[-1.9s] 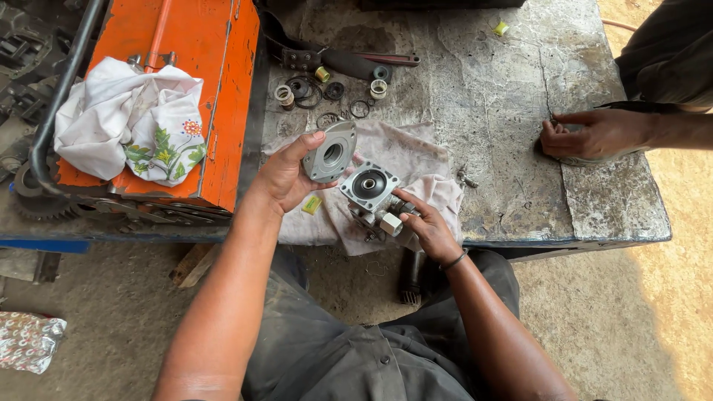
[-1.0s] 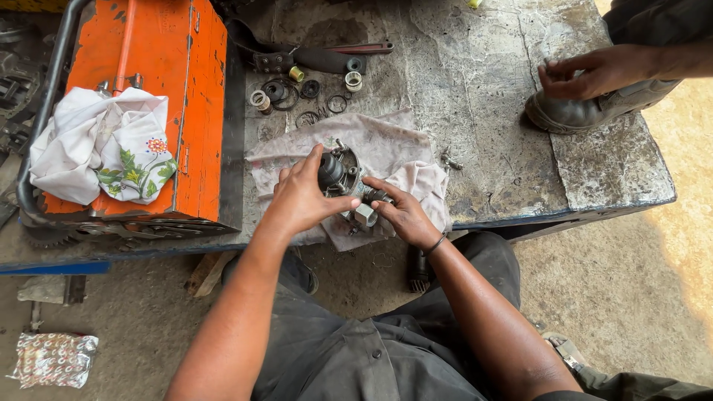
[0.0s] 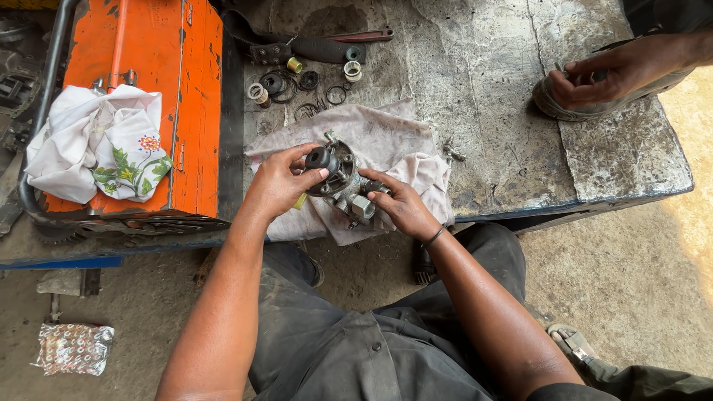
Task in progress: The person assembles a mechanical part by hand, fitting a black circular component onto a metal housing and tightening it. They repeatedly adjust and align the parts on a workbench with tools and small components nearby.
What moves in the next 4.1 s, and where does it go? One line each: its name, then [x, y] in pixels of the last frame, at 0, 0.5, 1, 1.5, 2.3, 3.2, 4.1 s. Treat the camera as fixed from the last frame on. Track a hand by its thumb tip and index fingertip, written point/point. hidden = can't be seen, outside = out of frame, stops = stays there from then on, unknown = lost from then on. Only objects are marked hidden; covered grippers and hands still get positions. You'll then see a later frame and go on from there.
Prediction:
left hand: [326, 174]/[316, 146] [328, 172]/[318, 147] [332, 156]/[321, 125] [346, 177]/[317, 135] stops
right hand: [368, 195]/[360, 173] [368, 195]/[360, 172] [361, 188]/[360, 168] [358, 189]/[358, 168] [396, 169]/[402, 148] [359, 164]/[356, 160] [355, 167]/[358, 162]

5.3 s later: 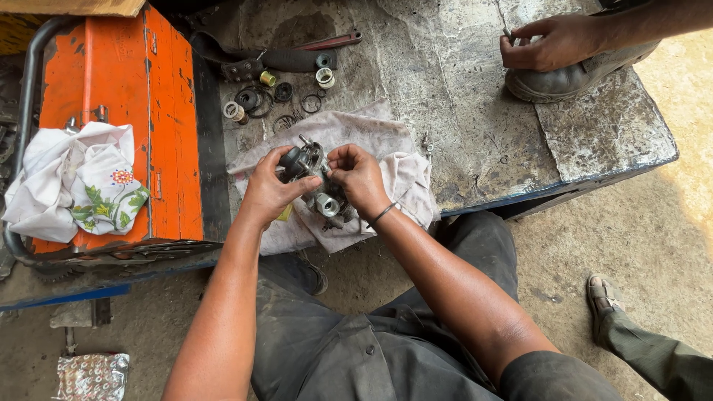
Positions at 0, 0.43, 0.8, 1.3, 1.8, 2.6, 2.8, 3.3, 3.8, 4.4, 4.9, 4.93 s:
round metal cover with black rubber boot: [301, 162] [294, 159] [296, 158] [299, 162] [298, 164] [327, 186] [338, 200] [350, 222] [346, 209] stops
metal valve housing with fittings: [323, 195] [322, 192] [323, 191] [324, 194] [324, 196] [346, 217] [357, 225] [371, 235] [367, 225] stops
small steel bolt: [326, 167] [325, 166] [326, 167] [328, 168] [327, 168] [352, 192] [367, 206] [392, 225] [388, 213] stops
left hand: [321, 183]/[297, 152] [308, 175]/[295, 151] [311, 176]/[296, 149] [319, 183]/[297, 150] [318, 185]/[297, 155] [357, 212]/[315, 163] [368, 230]/[325, 179] [380, 254]/[342, 200] [375, 243]/[338, 187] stops
right hand: [330, 172]/[330, 159] [330, 169]/[331, 160] [328, 169]/[330, 158] [329, 168]/[331, 161] [331, 170]/[327, 160] [356, 196]/[354, 188] [369, 211]/[368, 200] [381, 230]/[381, 217] [381, 220]/[377, 210] stops

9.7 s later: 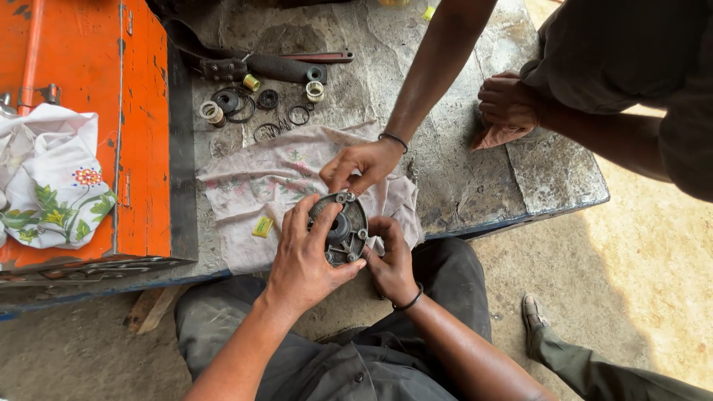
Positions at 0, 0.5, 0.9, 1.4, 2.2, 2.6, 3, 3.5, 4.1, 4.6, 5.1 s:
round metal cover with black rubber boot: [338, 227] [336, 226] [338, 223] [332, 218] [333, 217] [332, 214] [331, 215] [330, 213] [333, 209] [333, 213] [327, 213]
metal valve housing with fittings: [352, 243] [350, 240] [352, 238] [347, 239] [346, 242] [345, 243] [345, 242] [348, 239] [354, 232] [356, 229] [356, 222]
small steel bolt: hidden hidden hidden hidden [410, 152] [410, 152] [410, 152] [410, 152] [410, 152] [410, 152] [396, 184]
small steel bolt: [370, 239] [369, 237] [370, 235] [361, 231] [361, 227] [359, 225] [359, 224] [358, 217] [363, 206] [356, 193] hidden
left hand: [360, 265]/[336, 204] [359, 263]/[334, 202] [360, 260]/[338, 200] [355, 256]/[329, 194] [356, 252]/[327, 191] [356, 249]/[327, 191] [355, 247]/[324, 191] [356, 241]/[320, 187] [360, 254]/[320, 179] [351, 250]/[319, 186] [344, 246]/[320, 187]
right hand: [363, 243]/[366, 231] [364, 244]/[365, 226] [364, 240]/[366, 221] [358, 238]/[362, 221] [359, 235]/[360, 219] [356, 231]/[357, 220] [358, 231]/[359, 216] [358, 223]/[357, 208] [362, 212]/[358, 202] [357, 202]/[349, 196] [409, 155]/[408, 144]

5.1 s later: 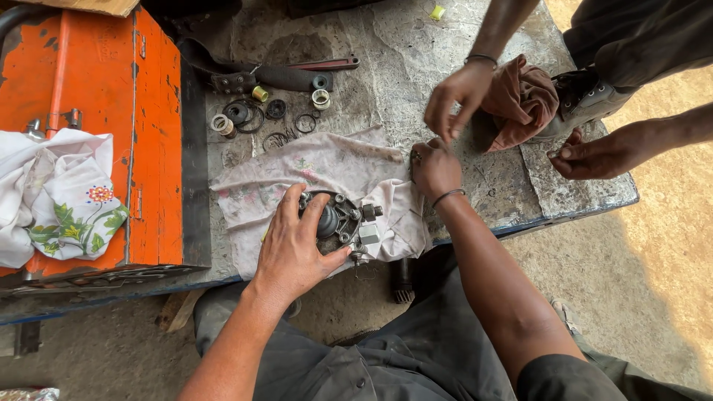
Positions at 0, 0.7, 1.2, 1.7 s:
small steel bolt: [399, 190] [375, 242] [356, 239] [366, 242]
left hand: [348, 253]/[322, 195] [338, 244]/[308, 192] [347, 246]/[314, 194] [358, 255]/[324, 203]
right hand: [417, 158]/[417, 147] [383, 235]/[373, 231] [366, 234]/[363, 238] [372, 239]/[365, 242]

